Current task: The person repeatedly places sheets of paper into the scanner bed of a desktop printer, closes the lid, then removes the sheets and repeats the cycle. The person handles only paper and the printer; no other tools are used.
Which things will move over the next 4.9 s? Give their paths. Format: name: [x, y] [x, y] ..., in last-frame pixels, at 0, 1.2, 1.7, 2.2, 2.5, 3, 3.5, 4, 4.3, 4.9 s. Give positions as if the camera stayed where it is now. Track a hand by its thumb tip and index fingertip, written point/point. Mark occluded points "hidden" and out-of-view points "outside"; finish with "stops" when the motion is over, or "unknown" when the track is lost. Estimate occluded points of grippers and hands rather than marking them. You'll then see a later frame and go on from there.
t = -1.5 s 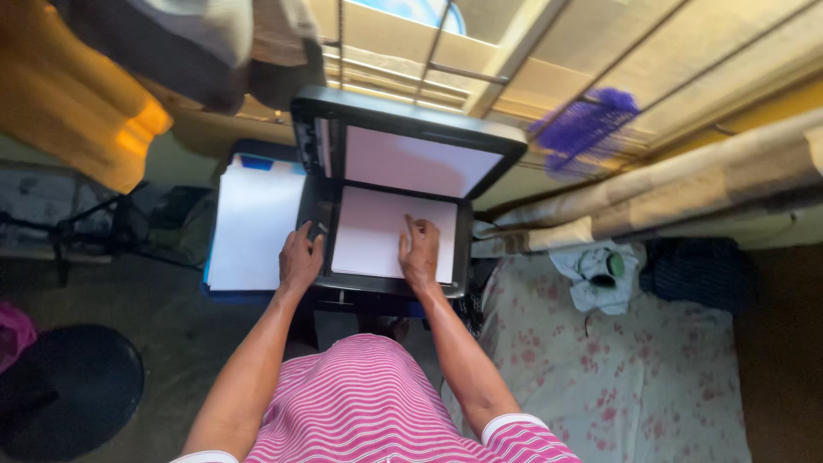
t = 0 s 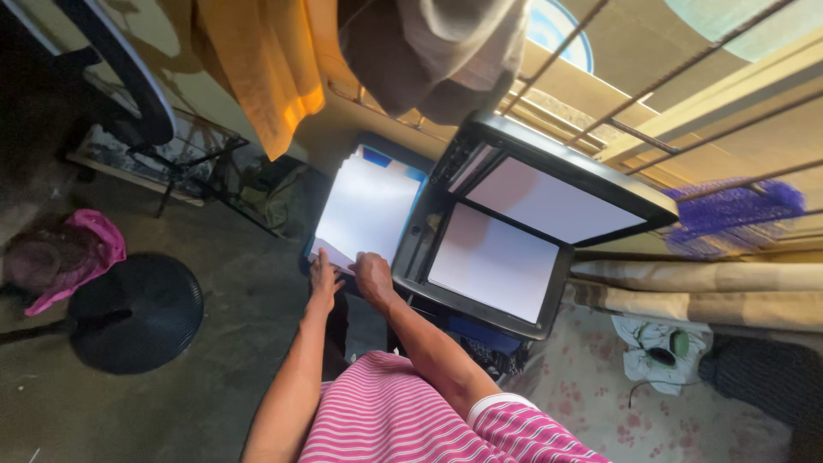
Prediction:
white paper sheet: [365, 216] [487, 259] stops
white paper sheet: hidden [355, 213] [355, 213] [355, 213] [355, 213] [355, 213] [355, 213] [355, 213] [355, 213] [350, 233]
left hand: [320, 249]/[324, 253] [466, 237]/[470, 215] [473, 247]/[468, 217] [475, 257]/[470, 232] [472, 261]/[469, 234] [421, 259]/[410, 237] [293, 294]/[287, 289] [290, 260]/[293, 262] [318, 256]/[303, 247] [289, 233]/[294, 232]
right hand: [351, 264]/[359, 265] [551, 287]/[567, 276] [553, 283]/[567, 274] [553, 284]/[566, 270] [551, 282]/[564, 268] [480, 262]/[490, 245] [340, 281]/[345, 247] [347, 276]/[348, 264] [349, 275]/[350, 261] [380, 261]/[379, 256]

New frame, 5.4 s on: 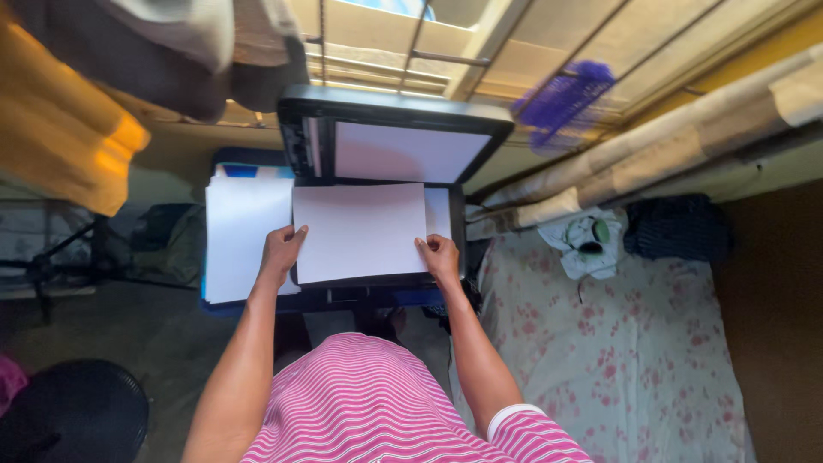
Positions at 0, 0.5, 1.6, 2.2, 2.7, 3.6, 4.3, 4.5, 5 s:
white paper sheet: [360, 231] [384, 226] [387, 224] [392, 227] [392, 227] [392, 227] hidden hidden hidden
white paper sheet: [247, 238] [247, 238] [247, 238] [247, 238] [247, 238] [222, 252] [381, 230] stops
left hand: [308, 228]/[305, 243] [344, 219]/[335, 209] [349, 232]/[340, 210] [265, 261]/[240, 249] [201, 303]/[185, 298] [167, 268]/[188, 266] [333, 216]/[330, 218] [338, 218]/[332, 216] [339, 233]/[332, 211]
right hand: [417, 240]/[423, 243] [443, 235]/[453, 223] [443, 234]/[450, 219] [307, 253]/[300, 237] [232, 305]/[223, 275] [257, 248]/[265, 248] [433, 232]/[440, 231] [439, 229]/[444, 226] [442, 236]/[452, 217]

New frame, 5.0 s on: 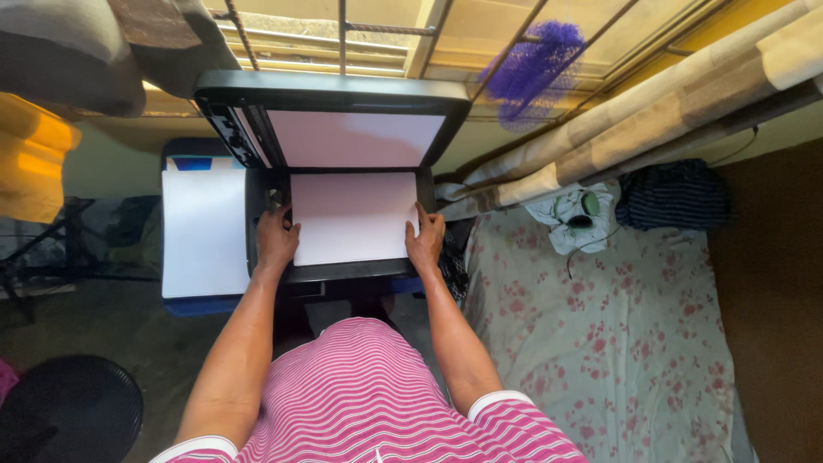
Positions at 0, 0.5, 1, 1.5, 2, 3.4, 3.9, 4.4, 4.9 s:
white paper sheet: [204, 233] [204, 233] [204, 233] [204, 233] [204, 233] [353, 217] stops
left hand: [298, 226]/[289, 203] [298, 221]/[288, 207] [212, 271]/[210, 268] [203, 317]/[201, 315] [158, 295]/[158, 295] [288, 213]/[285, 215] [294, 217]/[288, 206] stops
right hand: [409, 224]/[418, 203] [408, 213]/[433, 195] [211, 264]/[208, 248] [196, 283]/[192, 263] [200, 283]/[197, 280] [408, 212]/[414, 210] [414, 211]/[418, 194] stops

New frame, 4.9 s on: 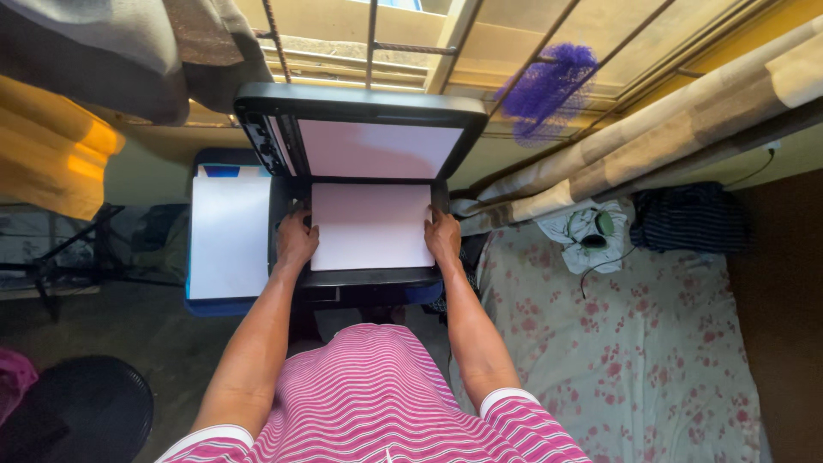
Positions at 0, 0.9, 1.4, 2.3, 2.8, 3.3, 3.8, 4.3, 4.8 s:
white paper sheet: [372, 226] [406, 218] [406, 218] [406, 218] [406, 218] hidden hidden hidden hidden
white paper sheet: [229, 237] [229, 237] [229, 237] [198, 273] [319, 258] [367, 230] stops
left hand: [316, 226]/[309, 211] [197, 310]/[177, 302] [179, 300]/[165, 294] [125, 292]/[142, 290] [256, 266]/[255, 271] [314, 220]/[306, 221] [319, 219]/[306, 203] stops
right hand: [428, 221]/[433, 204] [202, 297]/[205, 282] [222, 292]/[225, 287] [196, 278]/[205, 276] [365, 247]/[371, 249] [424, 228]/[430, 228] [424, 218]/[432, 204] stops

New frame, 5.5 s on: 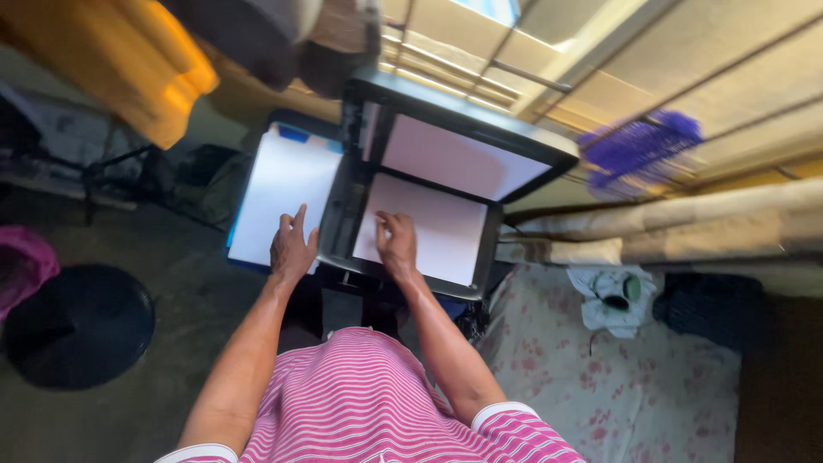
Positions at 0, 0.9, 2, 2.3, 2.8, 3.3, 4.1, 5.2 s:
white paper sheet: [283, 197] [283, 197] [340, 241] [391, 245] [415, 230] [415, 229] [433, 229] [433, 229]
left hand: [316, 231]/[304, 206] [235, 244]/[213, 238] [274, 229]/[279, 233] [343, 229]/[337, 226] [380, 205]/[376, 199] [383, 209]/[381, 192] [277, 227]/[269, 207] [249, 235]/[251, 235]
right hand: [379, 224]/[378, 214] [263, 258]/[259, 249] [382, 231]/[389, 227] [452, 258]/[465, 241] [483, 243]/[491, 229] [480, 243]/[488, 225] [299, 224]/[297, 206] [266, 249]/[270, 233]

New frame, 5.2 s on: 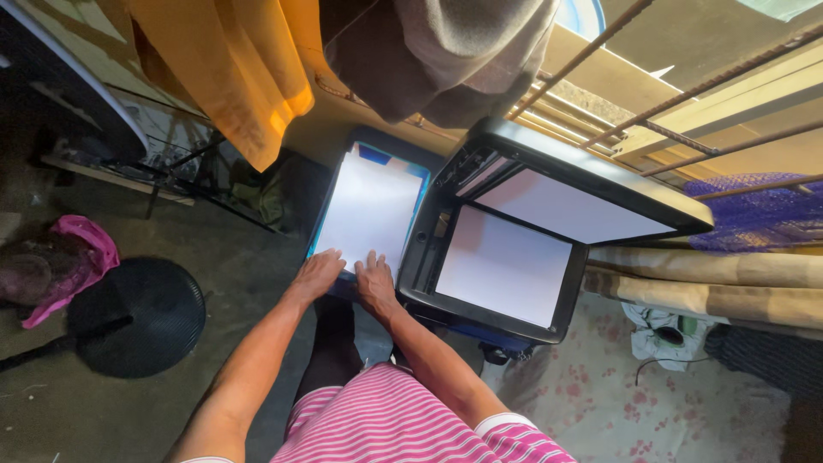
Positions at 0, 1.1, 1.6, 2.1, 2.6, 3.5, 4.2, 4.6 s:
white paper sheet: [368, 216] [426, 259] [494, 266] [487, 264] [488, 262] [483, 259] [498, 266] [498, 266]
left hand: [339, 266]/[340, 265] [387, 255]/[385, 262] [483, 253]/[474, 250] [475, 256]/[471, 248] [493, 292]/[489, 259] [497, 298]/[494, 266] [406, 289]/[394, 261] [318, 277]/[299, 260]
right hand: [355, 283]/[361, 267] [503, 276]/[501, 275] [575, 298]/[584, 295] [576, 301]/[587, 283] [566, 301]/[580, 282] [538, 305]/[544, 286] [461, 285]/[464, 269] [344, 291]/[346, 268]

